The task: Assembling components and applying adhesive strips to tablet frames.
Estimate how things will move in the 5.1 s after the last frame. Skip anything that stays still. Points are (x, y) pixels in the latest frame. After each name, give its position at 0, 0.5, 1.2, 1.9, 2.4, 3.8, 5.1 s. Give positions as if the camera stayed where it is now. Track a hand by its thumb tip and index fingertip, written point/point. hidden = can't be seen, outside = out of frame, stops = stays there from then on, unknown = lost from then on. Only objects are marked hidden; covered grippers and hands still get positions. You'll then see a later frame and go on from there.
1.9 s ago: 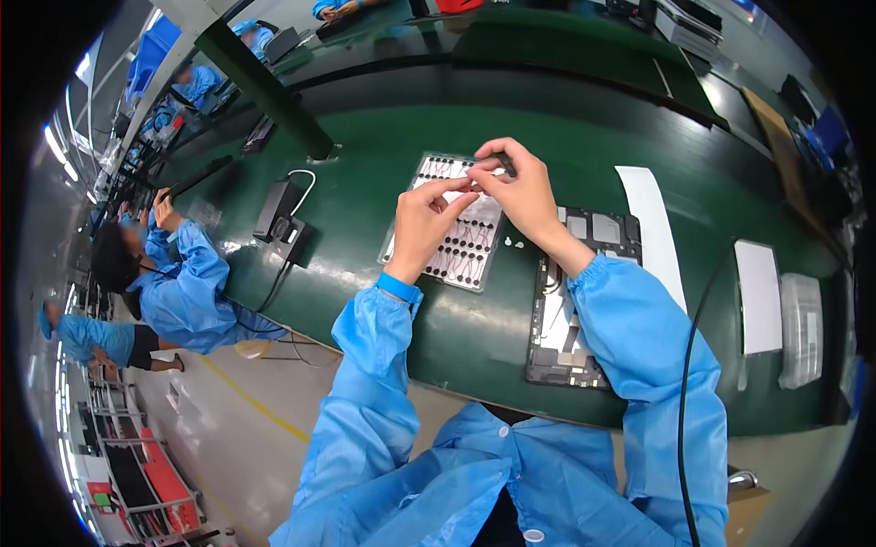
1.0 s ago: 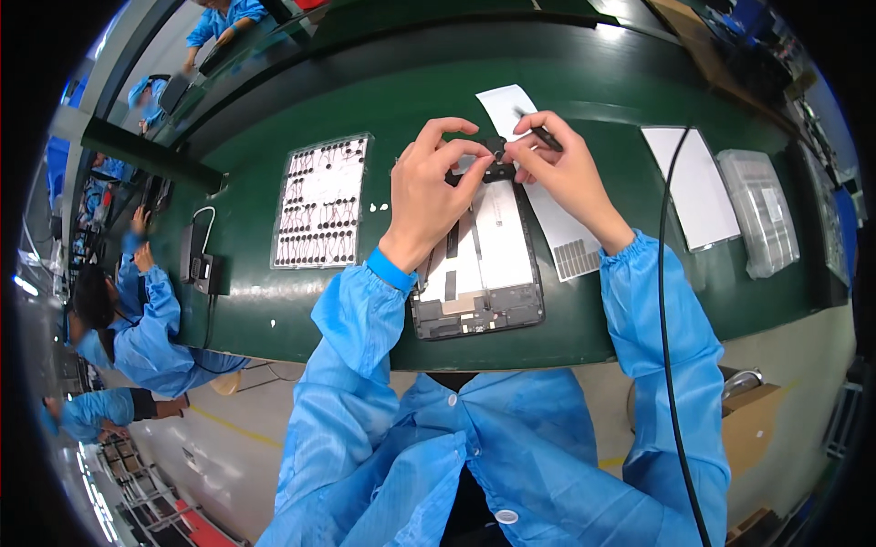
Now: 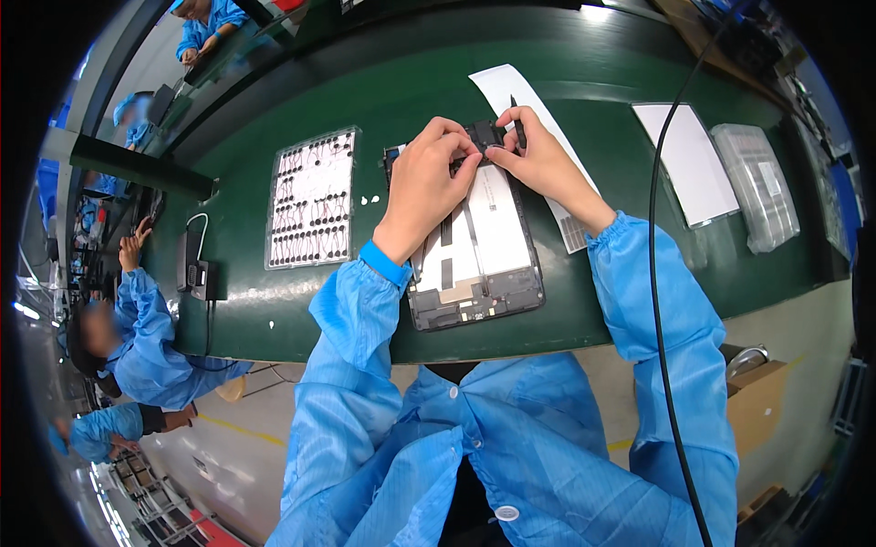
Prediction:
black tablet frame: (469, 232) (458, 225) (338, 62) (251, 113) stops
black tablet frame: hidden outside outside outside outside (457, 204) (462, 216)
black tweezers: (519, 126) (538, 162) hidden hidden hidden hidden (612, 181)
left hand: (477, 158)/(470, 157) (432, 161)/(429, 152) (451, 211)/(460, 188) (478, 244)/(482, 233) (479, 252)/(487, 249) (389, 196)/(393, 144) (548, 256)/(575, 236)
right hand: (487, 152)/(498, 123) (507, 179)/(528, 169) (409, 10)/outside (371, 7)/(357, 1) (381, 10)/(365, 4) (536, 125)/(522, 98) (598, 176)/(594, 185)

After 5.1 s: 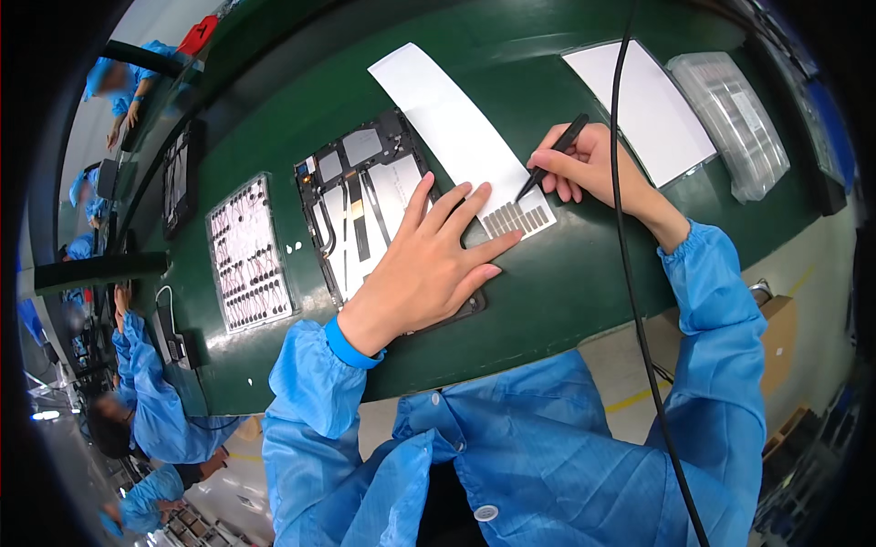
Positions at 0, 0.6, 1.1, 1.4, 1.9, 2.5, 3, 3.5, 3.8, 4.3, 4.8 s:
black tweezers: (553, 156) (560, 142) (555, 104) (378, 110) (353, 131) (350, 130) (559, 152) (561, 175) (559, 154) (407, 98) (402, 103)
small gray adhesive strip: (516, 205) (523, 190) (500, 133) (344, 167) (328, 190) (325, 194) hidden hidden hidden hidden hidden
small gray adhesive strip: hidden hidden hidden hidden hidden hidden hidden (524, 234) (516, 207) (370, 156) (366, 158)
left hand: (490, 265)/(518, 233) (492, 268)/(519, 236) (329, 172)/(322, 133) (333, 203)/(309, 156) (327, 222)/(304, 181) (325, 224)/(326, 204) (438, 242)/(451, 205) (486, 263)/(500, 225) (483, 268)/(497, 226) (365, 187)/(359, 167) (369, 193)/(363, 168)
right hand: (534, 155)/(532, 165) (544, 132)/(539, 146) (550, 88)/(532, 99) (361, 115)/(373, 120) (334, 135)/(351, 137) (330, 141)/(345, 141) (545, 137)/(543, 145) (548, 172)/(553, 174) (552, 141)/(552, 148) (393, 83)/(401, 98) (384, 94)/(399, 110)

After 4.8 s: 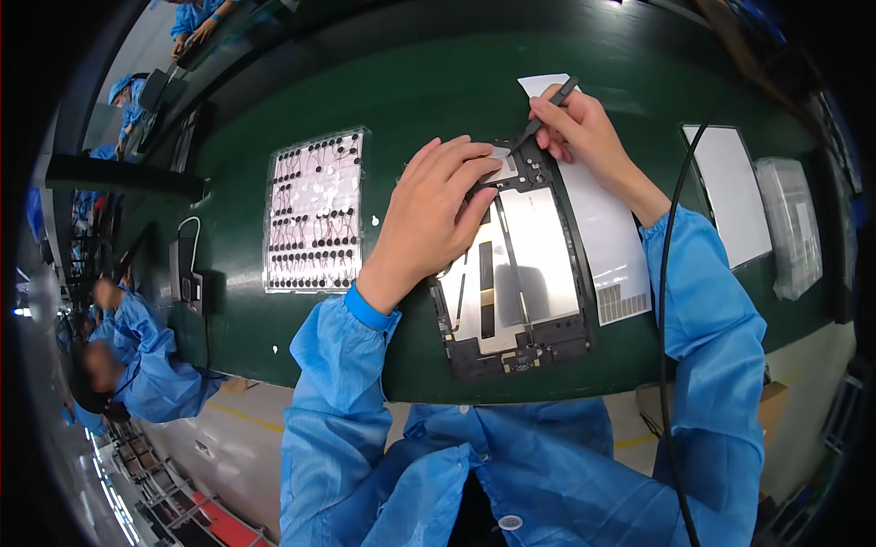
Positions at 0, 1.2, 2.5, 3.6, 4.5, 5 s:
black tweezers: (543, 115) (529, 119) (345, 157) (341, 171) (514, 134) (583, 125)
small black wired component: hidden (326, 163) (318, 177) (328, 188) (473, 150) (517, 164)
left hand: (491, 192)/(494, 164) (329, 171)/(324, 161) (298, 176)/(304, 174) (314, 185)/(327, 189) (456, 170)/(450, 155) (503, 171)/(497, 166)
right hand: (532, 99)/(535, 119) (514, 138)/(497, 133) (322, 175)/(329, 171) (332, 190)/(322, 181) (480, 142)/(477, 152) (537, 155)/(555, 131)

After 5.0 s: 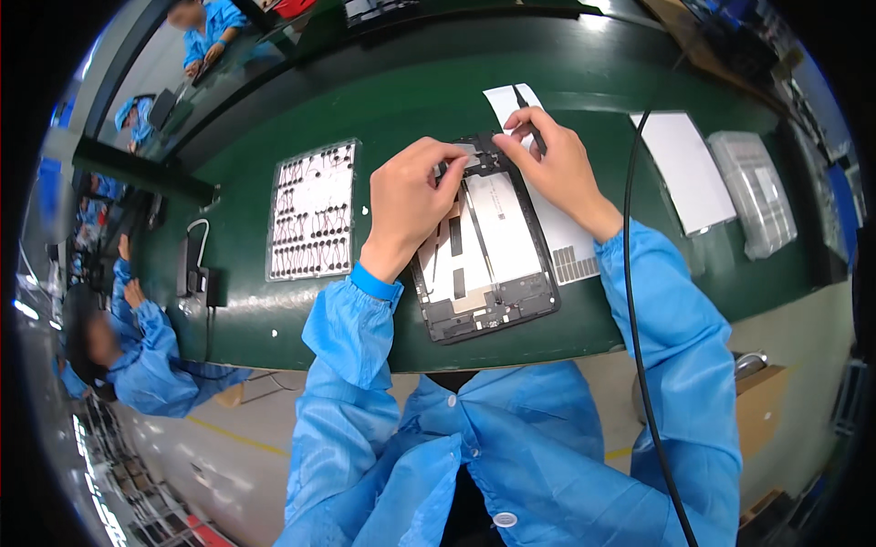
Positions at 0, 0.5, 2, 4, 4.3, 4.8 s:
black tablet frame: (478, 241) (478, 241) (453, 222) (268, 112) stops
black tablet frame: (376, 8) (376, 8) (376, 8) (483, 68) (471, 218) (462, 229)
black tweezers: (530, 120) (521, 135) (546, 167) hidden (527, 72) (583, 140)
left hand: (464, 161)/(459, 158) (480, 169)/(472, 171) (420, 183)/(412, 157) (425, 189)/(478, 189) (423, 201)/(417, 167) (420, 221)/(382, 170)
right hand: (493, 148)/(509, 129) (498, 153)/(506, 137) (518, 195)/(542, 162) outside (522, 98)/(507, 82) (561, 141)/(552, 116)

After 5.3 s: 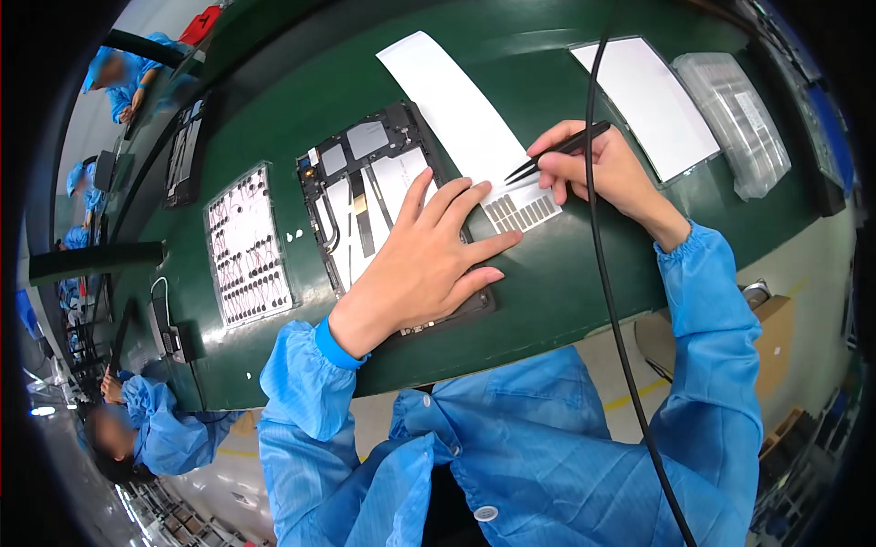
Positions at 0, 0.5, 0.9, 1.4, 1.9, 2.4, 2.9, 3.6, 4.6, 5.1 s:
black tweezers: (557, 152) (553, 158) (566, 123) (390, 99) (361, 120) (359, 125) (477, 89) (591, 202) (405, 98) (407, 98)
small gray adhesive strip: (509, 202) (514, 204) (520, 158) (356, 152) (337, 179) (328, 182) hidden hidden hidden hidden
small gray adhesive strip: hidden hidden hidden hidden hidden hidden hidden (549, 246) (382, 151) (383, 150)
long white adhesive backing sheet: (469, 130) (469, 130) (500, 151) (475, 153) stops
left hand: (491, 270)/(516, 235) (496, 268)/(519, 235) (505, 288)/(530, 255) (354, 189)/(321, 143) (337, 209)/(307, 162) (336, 212)/(321, 183) (328, 210)/(330, 191) (502, 233)/(531, 220) (360, 180)/(357, 152) (367, 181)/(365, 156)
right hand: (538, 153)/(529, 148) (534, 162)/(530, 162) (555, 113)/(541, 120) (377, 98)/(387, 105) (340, 124)/(357, 127) (340, 132)/(351, 132) (455, 101)/(455, 100) (578, 199)/(578, 201) (390, 91)/(403, 105) (389, 93)/(402, 104)

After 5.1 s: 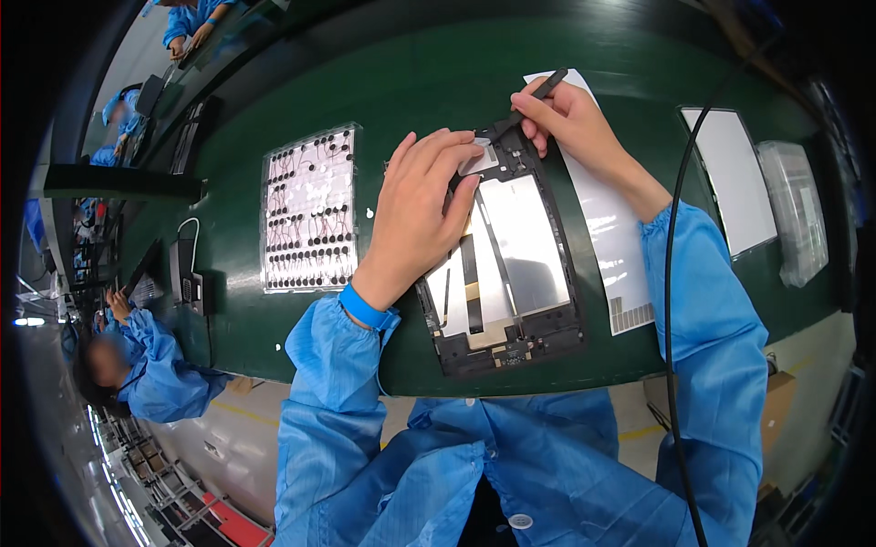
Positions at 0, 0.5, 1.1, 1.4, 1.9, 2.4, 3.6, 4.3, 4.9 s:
black tweezers: (527, 107) (531, 106) (556, 99) (424, 106) (319, 123) (317, 124) (325, 127) (510, 122) (554, 139)
small black wired component: hidden hidden hidden (324, 143) (312, 146) (310, 152) (301, 151) (464, 130) (508, 152)
left hand: (471, 178)/(476, 153) (476, 182)/(491, 162) (311, 161)/(311, 142) (320, 153)/(320, 149) (306, 148)/(301, 148) (303, 158)/(307, 154) (290, 162)/(300, 155) (433, 142)/(428, 140) (496, 169)/(485, 167)
right hand: (513, 97)/(518, 110) (513, 105)/(517, 110) (535, 106)/(518, 97) (394, 106)/(381, 104) (315, 148)/(313, 135) (311, 150)/(312, 140) (309, 155)/(310, 145) (479, 116)/(481, 112) (516, 150)/(526, 131)

